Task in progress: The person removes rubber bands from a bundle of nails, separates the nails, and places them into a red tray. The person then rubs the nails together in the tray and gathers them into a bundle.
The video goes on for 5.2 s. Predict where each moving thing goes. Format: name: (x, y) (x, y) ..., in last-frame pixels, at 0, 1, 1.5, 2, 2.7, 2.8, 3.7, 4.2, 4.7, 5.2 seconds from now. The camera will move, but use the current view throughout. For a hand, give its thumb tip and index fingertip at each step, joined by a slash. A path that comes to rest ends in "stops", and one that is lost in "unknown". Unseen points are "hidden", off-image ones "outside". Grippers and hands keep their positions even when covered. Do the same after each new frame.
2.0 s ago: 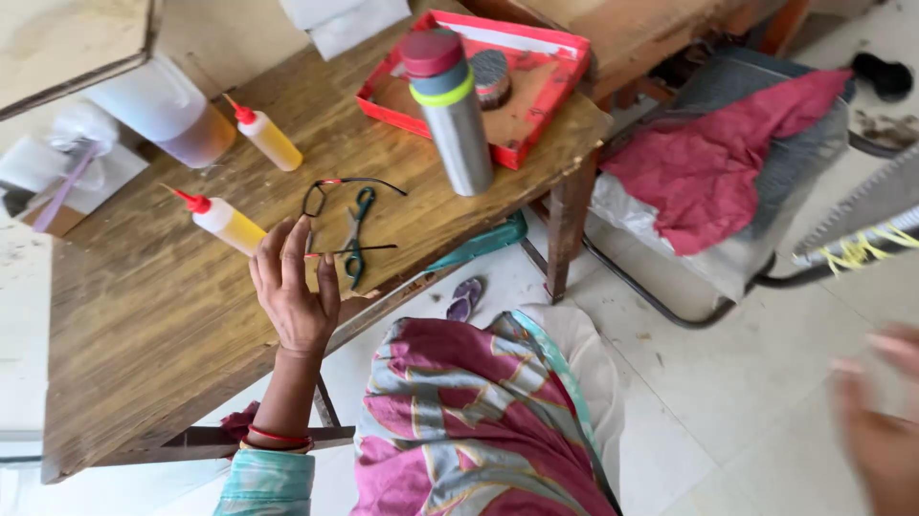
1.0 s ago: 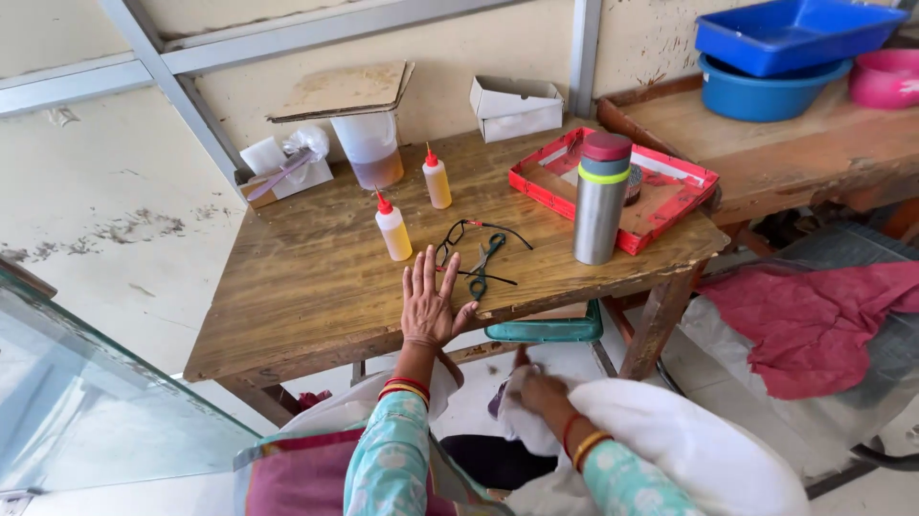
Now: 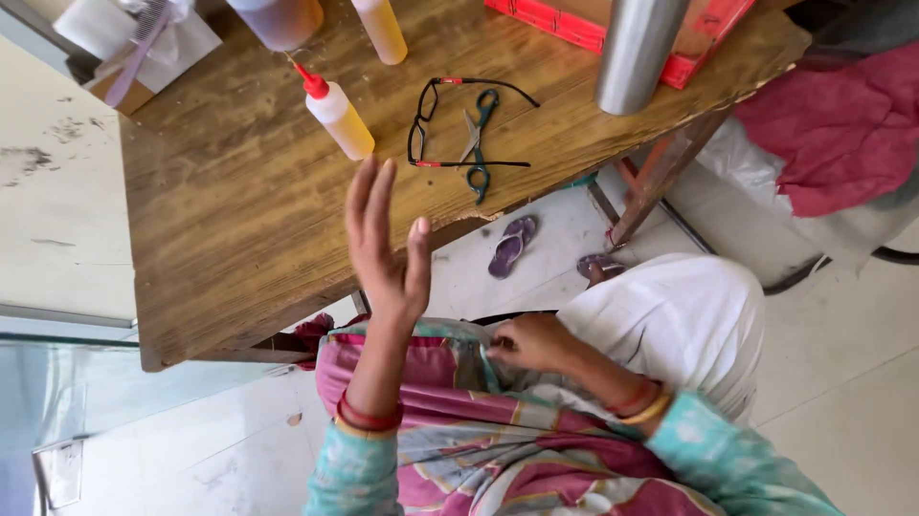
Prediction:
black-framed eyeglasses: (419, 120) (507, 244) hidden hidden hidden hidden hidden hidden hidden hidden
green-handled scissors: (477, 140) (477, 140) (477, 140) (477, 140) (490, 86) (498, 36) stops
red-capped squeeze bottle of yellow liquid: (340, 119) (340, 119) (340, 119) (340, 119) (362, 155) (342, 139) (320, 122) stops
red-capped squeeze bottle of amber liquid: (379, 26) (379, 26) (379, 26) (379, 26) (379, 26) (399, 71) (394, 45) stops
steel thermos with maroon lid: (639, 43) (639, 43) (639, 43) (639, 43) (639, 43) (639, 43) (639, 43) (676, 78) (589, 63) (463, 32)
red cardboard tray: (603, 22) (603, 22) (603, 22) (603, 22) (603, 22) (603, 22) (603, 22) (645, 21) (649, 53) (769, 163)
large bundle of nail-like metal pieces: (667, 7) (667, 7) (667, 7) (667, 7) (667, 7) (667, 7) (667, 7) (667, 7) (676, 28) (791, 129)
left hand: (422, 217)/(387, 165) (431, 226)/(435, 214) (448, 284)/(426, 252) (425, 294)/(344, 227) (383, 165)/(355, 156) (369, 149)/(341, 135) (531, 134)/(533, 85) (664, 158)/(628, 93) (608, 123)/(566, 78) (545, 135)/(496, 75)
right hand: (490, 356)/(501, 346) (563, 183)/(578, 129) unknown

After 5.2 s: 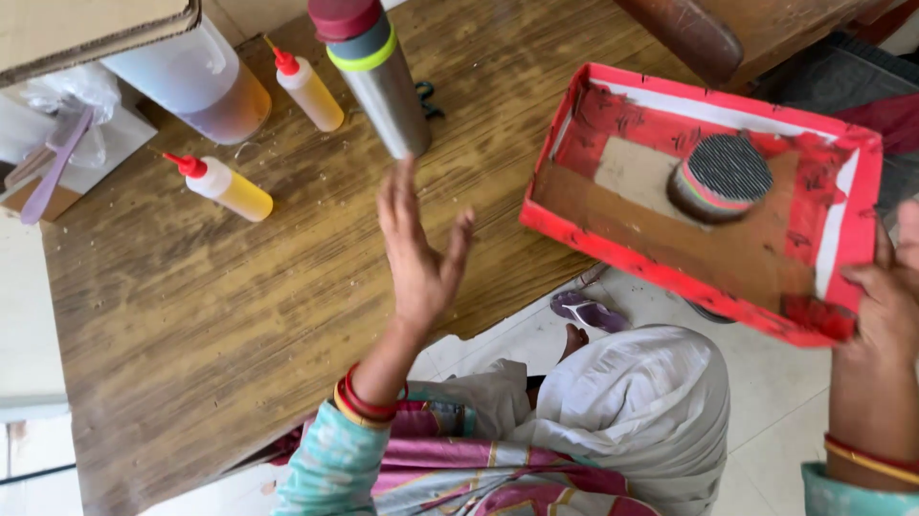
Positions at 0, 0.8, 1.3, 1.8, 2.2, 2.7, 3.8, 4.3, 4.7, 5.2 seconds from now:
red cardboard tray: (704, 201) (489, 411) (500, 396) stops
large bundle of nail-like metal pieces: (721, 178) (493, 431) (504, 417) (498, 400) (490, 403) (384, 267) (385, 243) (389, 243) (394, 244) (406, 238)
round orange rubber band: hidden hidden hidden hidden hidden (380, 276) (382, 255) (380, 253) (366, 230) (217, 252)
left hand: (468, 213)/(404, 157) (371, 482)/(345, 437) (385, 441)/(355, 416) (453, 453)/(417, 416) (487, 447)/(458, 370) (375, 296)/(369, 288) (368, 264)/(359, 253) (378, 264)/(372, 261) (369, 259)/(370, 256) (214, 255)/(198, 243)
right hand: (844, 272)/(889, 213) (601, 383)/(592, 330) (596, 364)/(578, 321) (554, 345)/(565, 302) (513, 443)/(487, 352) (391, 301)/(360, 231) (390, 286)/(359, 194) (397, 270)/(379, 203) (400, 281)/(371, 209) (416, 281)/(381, 198)

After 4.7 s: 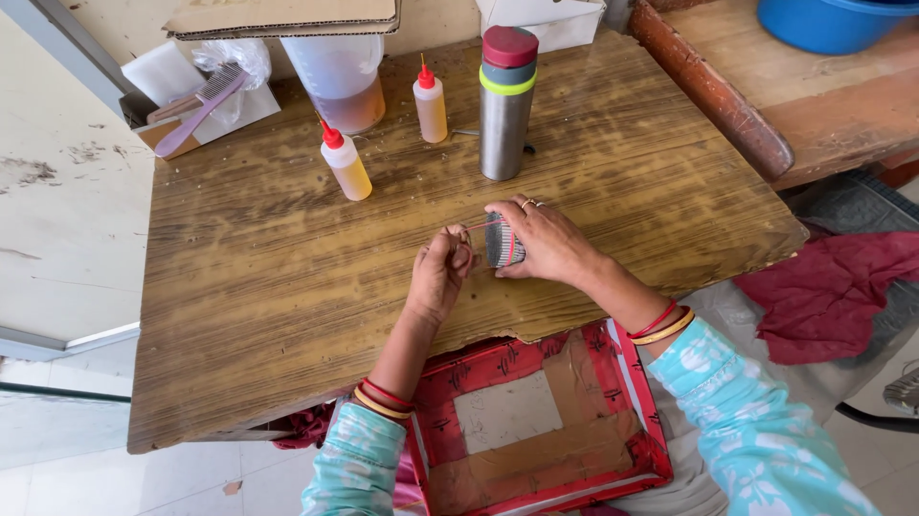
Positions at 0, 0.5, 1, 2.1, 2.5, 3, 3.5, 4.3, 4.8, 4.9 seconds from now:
twisted orange rubber band: hidden (530, 242) (511, 247) (491, 261) (503, 276) (371, 248) stops
round orange rubber band: (480, 225) (371, 206) hidden hidden hidden hidden hidden hidden hidden hidden
left hand: (476, 251)/(474, 249) (367, 207)/(359, 193) (501, 256)/(497, 248) (451, 252)/(456, 253) (500, 320)/(493, 319) (480, 248)/(473, 245) (504, 250)/(494, 246) (509, 255)/(502, 255) stops
right hand: (500, 276)/(496, 206) (516, 279)/(510, 199) (502, 275)/(505, 203) (515, 280)/(501, 210) (516, 270)/(511, 200) (512, 271)/(511, 196) (514, 266)/(514, 199) (525, 246)/(521, 201) stops

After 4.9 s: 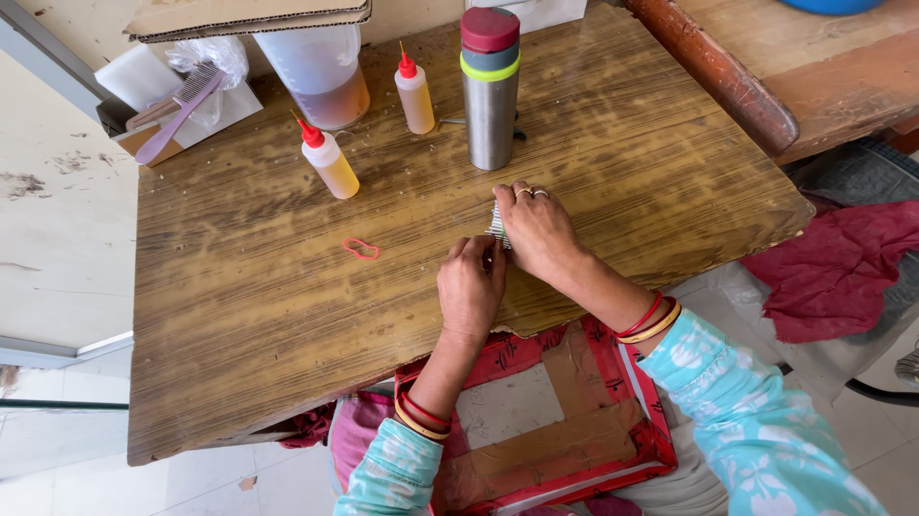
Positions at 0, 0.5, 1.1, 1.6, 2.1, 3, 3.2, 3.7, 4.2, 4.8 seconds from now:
large bundle of nail-like metal pieces: (504, 225) (502, 230) (500, 238) (493, 240) (483, 231) (473, 230) (474, 230) (466, 228) (464, 222) (466, 213)
bright green rubber band: (505, 235) (506, 238) (528, 242) (526, 241) (509, 235) (490, 221) (481, 226) (437, 262) (351, 248) (345, 237)
left hand: (499, 244)/(492, 244) (485, 244)/(489, 246) (475, 205)/(475, 206) (468, 217)/(464, 208) (459, 206)/(457, 203) (457, 214)/(462, 213) (458, 218)/(462, 219) (417, 251)/(417, 246) (332, 253)/(331, 234) (353, 263)/(350, 256)
right hand: (519, 232)/(507, 183) (509, 255)/(498, 191) (507, 270)/(484, 202) (502, 270)/(477, 203) (484, 271)/(464, 194) (481, 266)/(454, 196) (478, 267)/(447, 195) (485, 262)/(455, 197) (495, 291)/(447, 186) (426, 255)/(408, 224)

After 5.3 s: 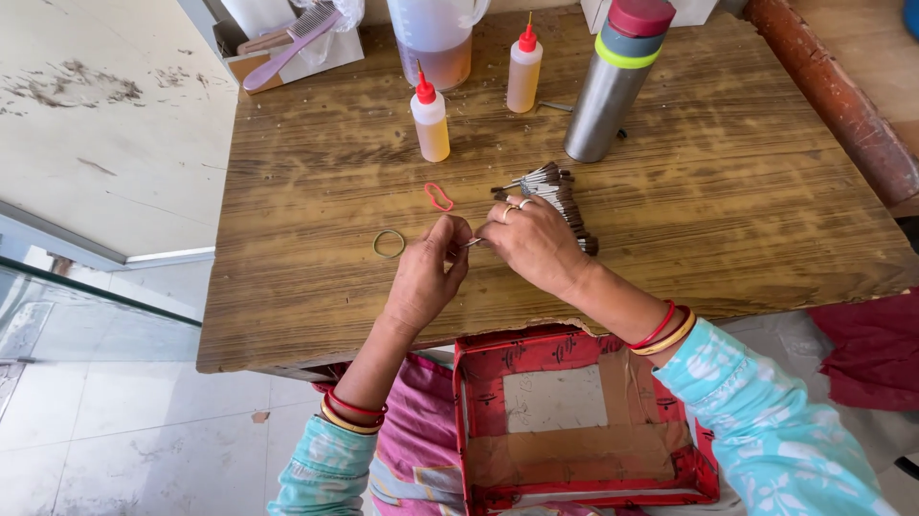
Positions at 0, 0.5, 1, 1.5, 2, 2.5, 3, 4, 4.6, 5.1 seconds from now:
small bunch of nail-like metal pieces: hidden hidden hidden hidden (555, 260) (618, 295) (612, 407) hidden hidden hidden
bright green rubber band: (495, 261) (592, 319) (623, 303) (635, 294) (647, 286) (659, 277) stops
left hand: (464, 251)/(458, 235) (457, 264)/(459, 242) (540, 405)/(545, 385) (562, 411)/(565, 390) (564, 431)/(564, 415) (562, 408)/(563, 386) (603, 401)/(599, 354) (655, 511)/(659, 479) (625, 464)/(621, 426) outside/(636, 472)
right hand: (488, 241)/(490, 239) (552, 293)/(546, 281) (607, 323)/(599, 309) (557, 282)/(555, 227) (545, 273)/(546, 244) (587, 306)/(594, 288) (590, 410)/(586, 383) (656, 504)/(626, 472) (647, 487)/(621, 441) (628, 463)/(608, 427)

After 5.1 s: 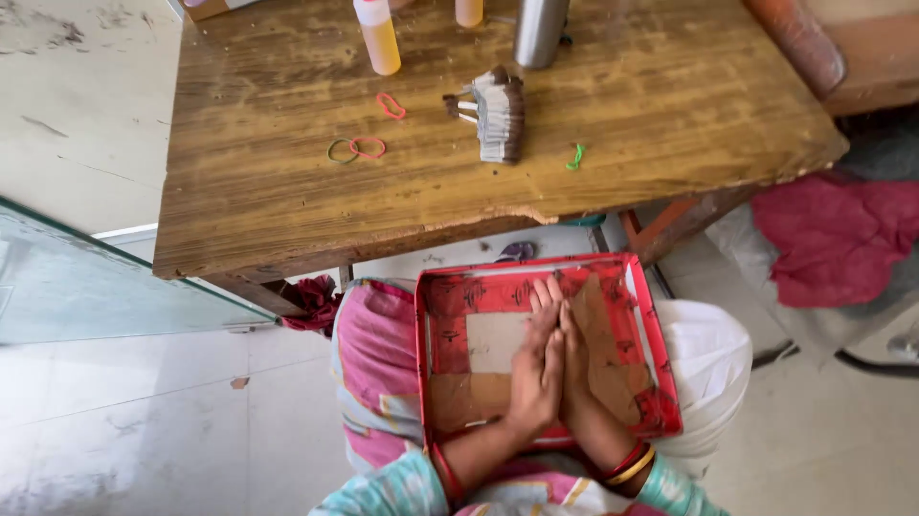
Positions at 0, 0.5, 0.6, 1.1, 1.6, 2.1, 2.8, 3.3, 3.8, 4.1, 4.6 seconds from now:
left hand: (555, 340)/(554, 306) (543, 323)/(541, 288) (539, 305)/(536, 275) (565, 341)/(565, 309) (550, 314)/(550, 286) (560, 342)/(559, 306) (525, 287)/(523, 259) (546, 307)/(543, 276) (568, 335)/(563, 292) (546, 313)/(544, 282) (539, 289)/(535, 262)
right hand: (553, 317)/(539, 294) (570, 317)/(551, 288) (549, 321)/(528, 302) (568, 316)/(545, 285) (572, 314)/(556, 285) (555, 313)/(538, 290) (547, 320)/(529, 296) (552, 316)/(530, 294) (563, 302)/(541, 276) (569, 312)/(554, 283) (561, 312)/(542, 286)

